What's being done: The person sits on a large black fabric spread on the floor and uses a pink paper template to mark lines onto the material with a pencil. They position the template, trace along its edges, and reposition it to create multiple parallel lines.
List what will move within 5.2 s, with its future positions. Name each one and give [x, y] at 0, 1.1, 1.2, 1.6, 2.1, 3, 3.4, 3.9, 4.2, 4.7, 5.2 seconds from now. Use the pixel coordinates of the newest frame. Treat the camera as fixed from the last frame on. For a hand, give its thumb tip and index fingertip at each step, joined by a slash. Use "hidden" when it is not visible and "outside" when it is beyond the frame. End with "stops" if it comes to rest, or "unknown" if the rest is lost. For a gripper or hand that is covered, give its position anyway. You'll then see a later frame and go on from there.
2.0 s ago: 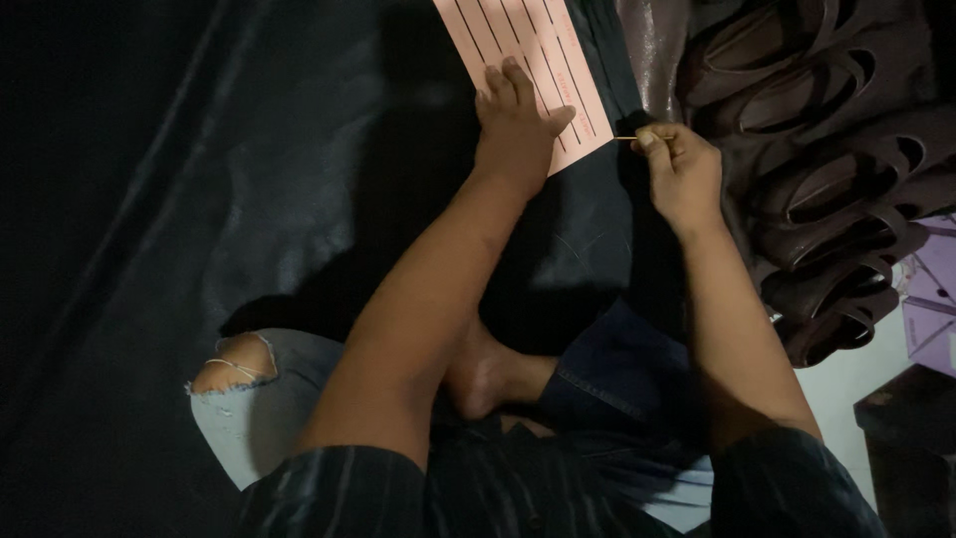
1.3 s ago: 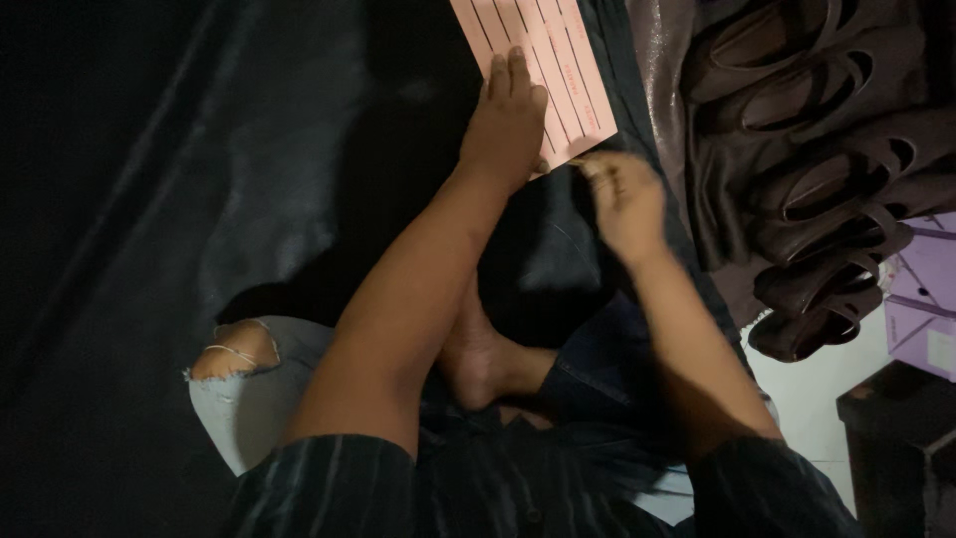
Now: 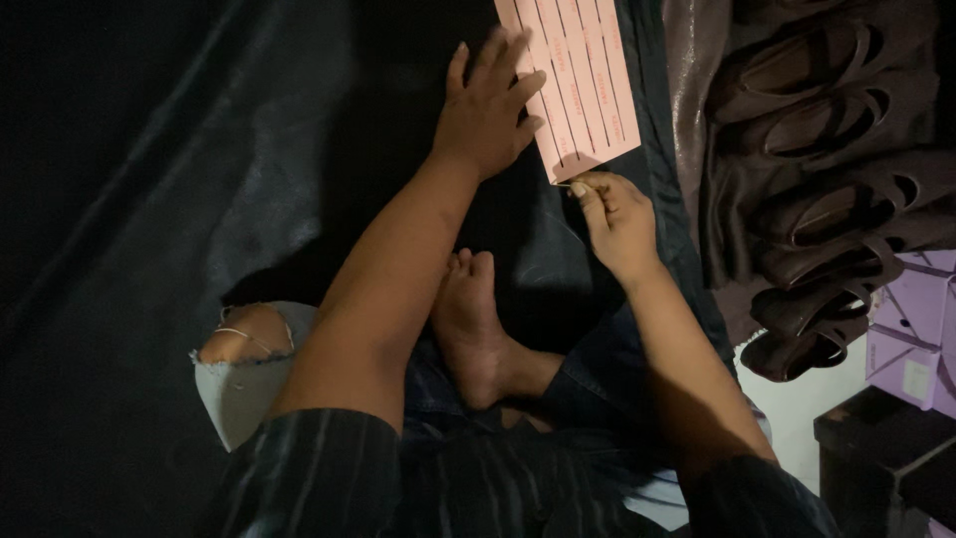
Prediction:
short yellow pencil: [566, 185] [546, 90] [537, 67] outside outside [561, 54] [543, 68] [567, 164] [562, 105] outside hidden
left hand: [538, 122]/[539, 79] [542, 129]/[534, 68] [544, 128]/[527, 51] [543, 128]/[519, 56] [544, 126]/[519, 56] [544, 138]/[519, 63] [545, 141]/[522, 47] [549, 138]/[522, 46] [550, 139]/[521, 48] [548, 141]/[537, 56] [551, 142]/[540, 58]
right hand: [580, 187]/[578, 184] [552, 87]/[554, 85] [546, 69]/[548, 65] outside outside [579, 31]/[576, 39] [556, 67]/[551, 64] [580, 161]/[575, 155] [565, 126]/[567, 126] outside outside

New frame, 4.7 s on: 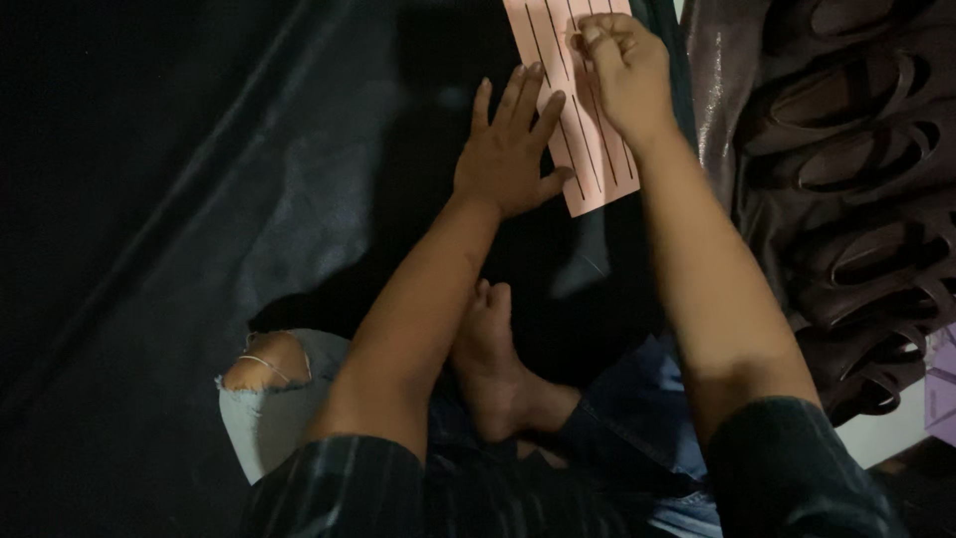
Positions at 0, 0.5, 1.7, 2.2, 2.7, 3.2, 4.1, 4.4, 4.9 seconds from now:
short yellow pencil: [575, 33] hidden [595, 100] [581, 102] [606, 192] [577, 97] [591, 82] [595, 77] hidden
right hand: [594, 30]/[582, 30] outside/[560, 15] [612, 94]/[599, 97] [594, 103]/[588, 99] [617, 189]/[615, 191] [590, 87]/[583, 89] [596, 4]/[590, 34] [611, 66]/[601, 70] [610, 14]/[596, 22]

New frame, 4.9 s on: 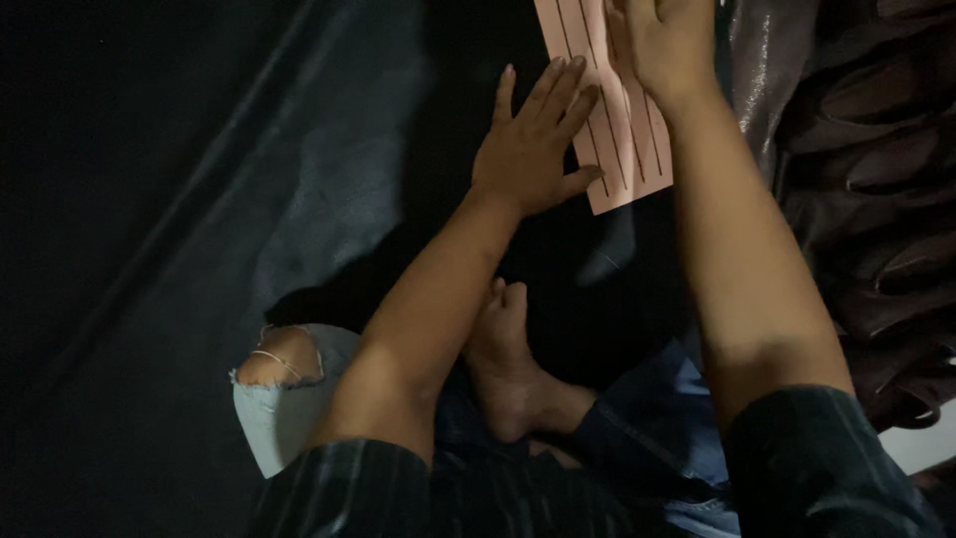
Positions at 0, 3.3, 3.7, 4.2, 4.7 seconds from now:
right hand: outside outside/[682, 14] [697, 31]/[680, 50] unknown

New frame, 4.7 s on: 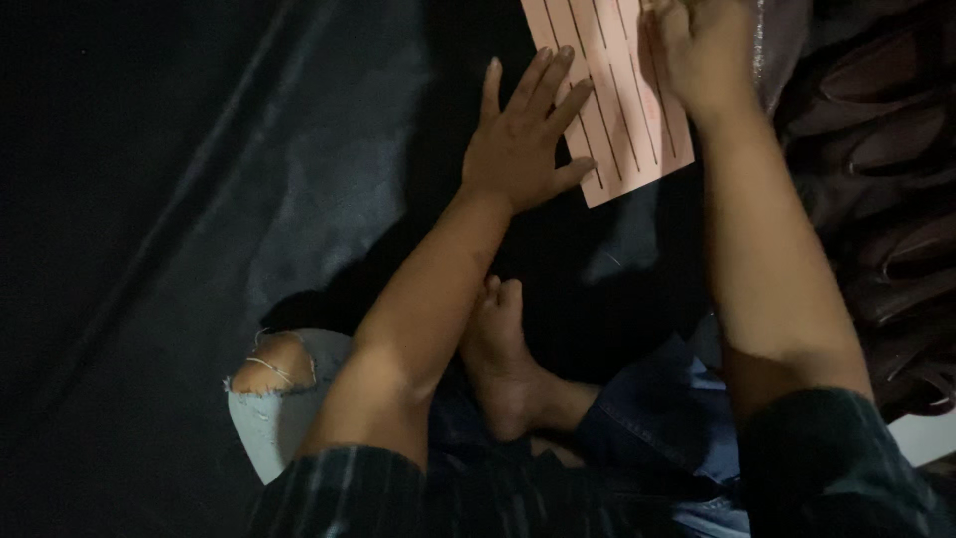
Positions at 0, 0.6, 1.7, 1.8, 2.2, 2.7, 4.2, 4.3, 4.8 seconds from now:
short yellow pencil: [650, 12] [655, 45] [650, 51] [644, 57] [645, 89] hidden hidden hidden [638, 172]
right hand: [671, 9]/[663, 26] [671, 48]/[662, 44] [670, 46]/[658, 51] [665, 52]/[652, 54] [663, 95]/[654, 90] [658, 106]/[666, 115] [633, 103]/[633, 102] [626, 70]/[620, 67] [649, 170]/[636, 172]

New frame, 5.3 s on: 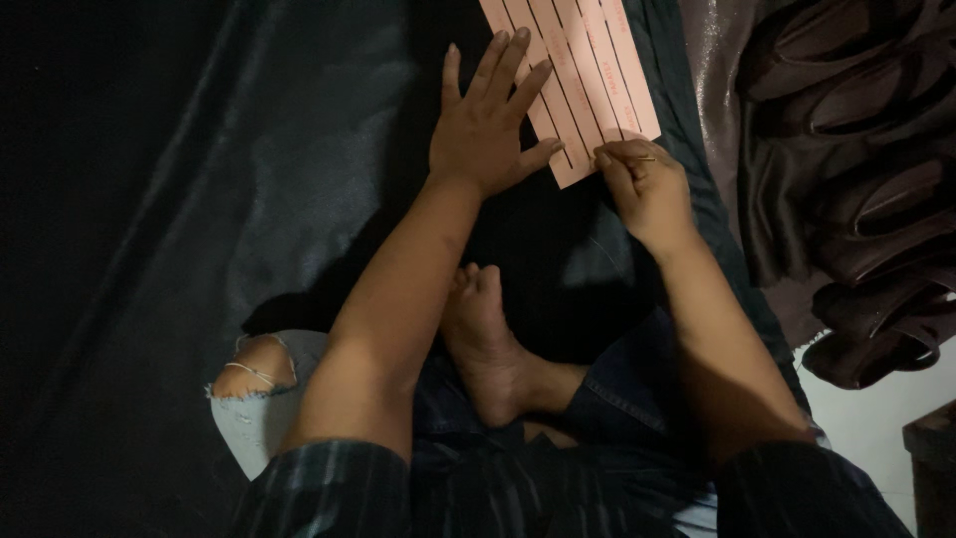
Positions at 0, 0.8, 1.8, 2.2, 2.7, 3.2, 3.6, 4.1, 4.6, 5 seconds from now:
pink slotted paper template: [565, 58] [565, 58] [520, 77] [425, 111] [436, 103] [427, 86] [444, 89] [450, 100] [448, 90] [449, 90]
short yellow pencil: [596, 158] [676, 101] hidden hidden [568, 210] [589, 213] [593, 214] [581, 177] [568, 182] [568, 183]
left hand: [563, 147]/[546, 61] [558, 145]/[540, 65] [507, 108]/[491, 46] [383, 185]/[351, 153] [419, 175]/[408, 150] [432, 155]/[408, 129] [442, 161]/[407, 117] [441, 167]/[386, 100] stops
right hand: [604, 156]/[601, 153] [637, 112]/[622, 123] [535, 186]/[535, 168] [496, 209]/[487, 188] [556, 227]/[566, 203] [566, 248]/[585, 218] [568, 245]/[587, 221] [562, 200]/[573, 166] [557, 203]/[564, 162] [555, 204]/[562, 163]

